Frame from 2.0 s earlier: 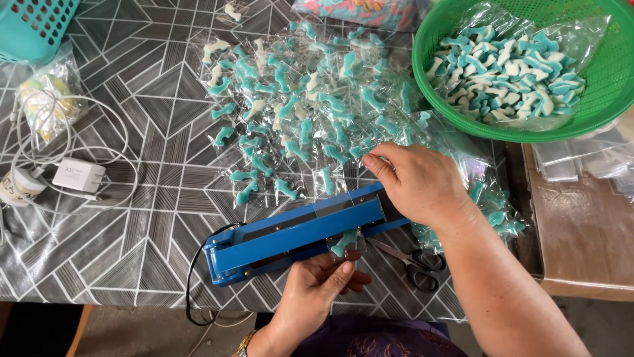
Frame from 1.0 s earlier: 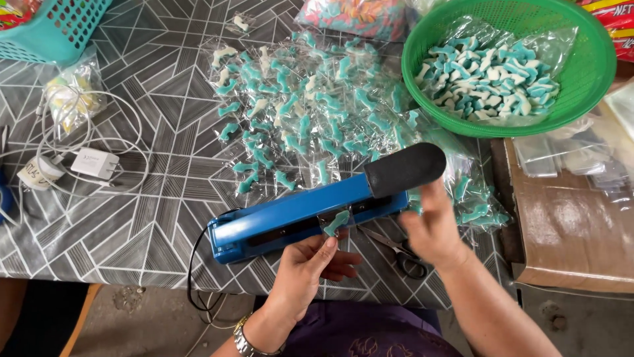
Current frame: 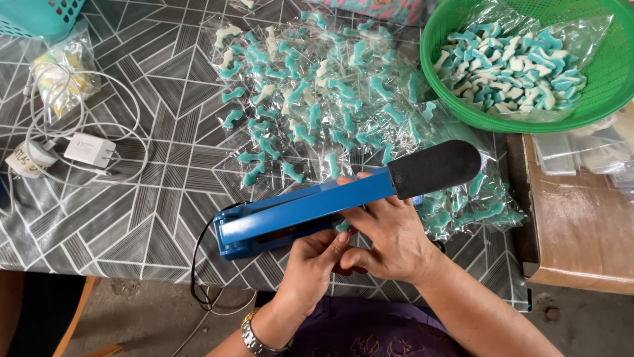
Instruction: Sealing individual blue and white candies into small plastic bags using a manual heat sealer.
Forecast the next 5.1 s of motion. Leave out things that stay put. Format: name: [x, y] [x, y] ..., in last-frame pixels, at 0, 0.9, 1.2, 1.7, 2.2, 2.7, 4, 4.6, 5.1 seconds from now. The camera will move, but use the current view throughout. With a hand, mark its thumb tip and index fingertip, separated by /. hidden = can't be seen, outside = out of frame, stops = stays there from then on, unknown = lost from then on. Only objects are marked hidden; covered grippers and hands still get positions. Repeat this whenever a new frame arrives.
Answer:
left hand: [347, 235]/[351, 259] [349, 235]/[360, 238] [348, 229]/[359, 232] [348, 226]/[360, 239] [351, 230]/[359, 250] [352, 245]/[359, 242] [348, 231]/[363, 255] [348, 231]/[364, 252] [348, 232]/[357, 252]
right hand: [349, 262]/[333, 200] [401, 217]/[399, 210] [443, 245]/[440, 225] [358, 141]/[376, 125] [365, 141]/[369, 142] [364, 142]/[374, 155] [364, 141]/[378, 159] [474, 159]/[454, 129] [369, 259]/[361, 202]

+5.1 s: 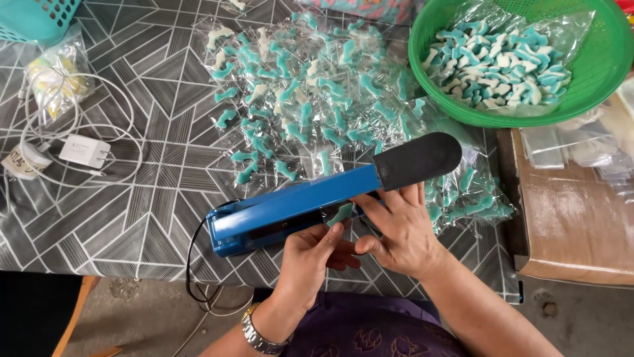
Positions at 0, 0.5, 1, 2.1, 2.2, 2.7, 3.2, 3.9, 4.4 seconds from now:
blue heat sealer with black-handled lever: [321, 194] [321, 194] [321, 194] [318, 195] [315, 197] [314, 202] stops
left hand: [340, 226]/[349, 246] [338, 225]/[350, 245] [337, 226]/[350, 245] [341, 227]/[357, 240] [340, 228]/[356, 243] [341, 231]/[356, 246] [342, 231]/[356, 243] [343, 231]/[358, 236] [345, 230]/[354, 226]
right hand: [359, 250]/[352, 196] [341, 258]/[323, 194] [351, 251]/[323, 198] [358, 109]/[366, 106] [355, 120]/[371, 116] [357, 135]/[363, 136] [359, 137]/[366, 143] stops

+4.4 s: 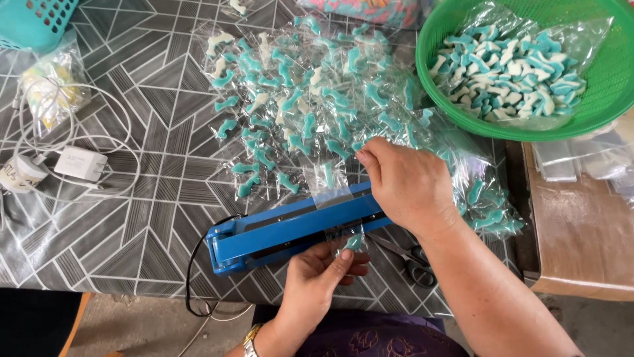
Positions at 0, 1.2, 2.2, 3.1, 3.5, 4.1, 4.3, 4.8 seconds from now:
small clear plastic bag with candy inside: [345, 233] [347, 233] [342, 246] [351, 233] [354, 232] [352, 256] [353, 261] [378, 247]
left hand: [349, 250]/[358, 243] [348, 257]/[353, 237] [346, 258]/[355, 241] [345, 249]/[346, 223] [348, 250]/[343, 219] [359, 278]/[353, 240] [342, 258]/[348, 228] [373, 260]/[373, 246]
right hand: [362, 156]/[368, 161] [485, 221]/[482, 157] [342, 284]/[322, 222] [435, 266]/[398, 229] [415, 261]/[387, 235] [367, 260]/[361, 259] [363, 277]/[360, 277] [401, 276]/[387, 233]

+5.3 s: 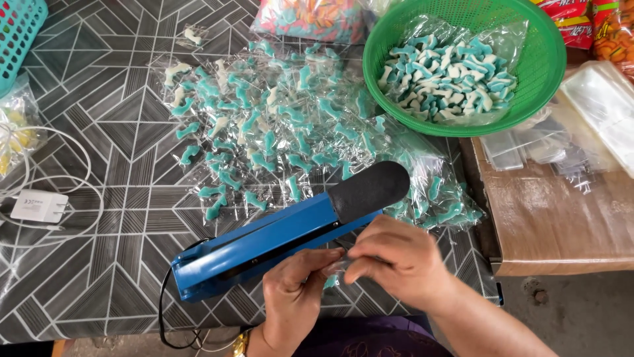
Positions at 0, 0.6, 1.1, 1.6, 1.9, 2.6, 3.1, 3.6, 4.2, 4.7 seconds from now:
small clear plastic bag with candy inside: [335, 268] [330, 271] [337, 282] [337, 283] [335, 278] [337, 284] [332, 278] [332, 289] [320, 288] [333, 262]
blue and white gummy candy: hidden [477, 103] [398, 247] [345, 262] [341, 262] [341, 273] [333, 274] [328, 288] [321, 303] [324, 284]
left hand: [330, 267]/[335, 254] [323, 260]/[327, 246] [334, 271]/[341, 256] [340, 272]/[345, 254] [338, 271]/[341, 252] [347, 281]/[343, 249] [346, 281]/[329, 239] [323, 274]/[331, 266] [311, 279]/[298, 266] [330, 298]/[314, 256]
right hand: [354, 262]/[355, 245] [477, 95]/[491, 90] [416, 249]/[420, 236] [365, 268]/[349, 268] [354, 265]/[341, 256] [343, 277]/[345, 265] [348, 270]/[335, 261] [336, 273]/[332, 268] [330, 272]/[324, 255] [334, 270]/[336, 248]

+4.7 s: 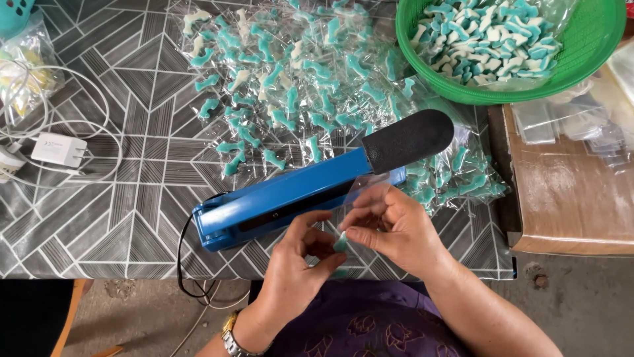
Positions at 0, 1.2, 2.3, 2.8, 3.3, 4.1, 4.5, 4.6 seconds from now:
small clear plastic bag with candy inside: [351, 223] [349, 231] [348, 225] [325, 223] [326, 211] stops
blue and white gummy candy: [341, 244] hidden [346, 235] [321, 215] [322, 205] stops
left hand: [345, 258]/[331, 217] [345, 248]/[346, 243] [347, 243]/[353, 244] [338, 230]/[340, 230] [334, 230]/[342, 224] [334, 229]/[341, 221] [332, 228]/[337, 212] [333, 229]/[337, 213]
right hand: [352, 231]/[356, 210] [350, 235]/[351, 231] [350, 213]/[366, 193] [339, 252]/[317, 201] [345, 224]/[336, 187] [348, 223]/[332, 173] [370, 210]/[367, 179] [332, 119]/[354, 93]

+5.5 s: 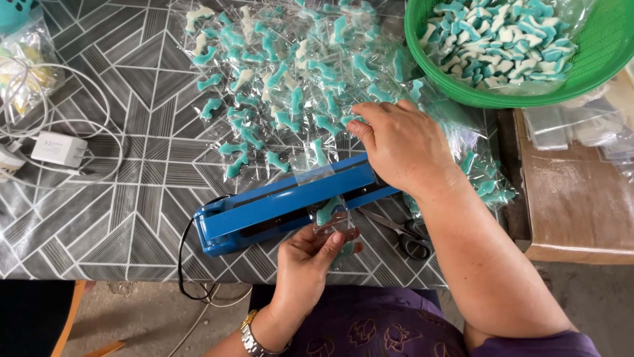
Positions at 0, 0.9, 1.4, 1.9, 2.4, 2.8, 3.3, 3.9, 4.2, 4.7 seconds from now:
left hand: [340, 235]/[347, 225] [341, 227]/[357, 230] [337, 223]/[357, 229] [333, 221]/[353, 232] [331, 222]/[341, 235] [332, 222]/[350, 228] [328, 221]/[347, 225] [328, 220]/[332, 243] [327, 221]/[348, 227] [329, 216]/[327, 238]
right hand: [354, 126]/[355, 110] [354, 125]/[356, 122] [351, 130]/[356, 123] [354, 128]/[356, 120] [402, 119]/[410, 126] [361, 251]/[358, 188] [338, 250]/[327, 194] [329, 257]/[302, 197] [355, 242]/[332, 187] [383, 224]/[362, 189]

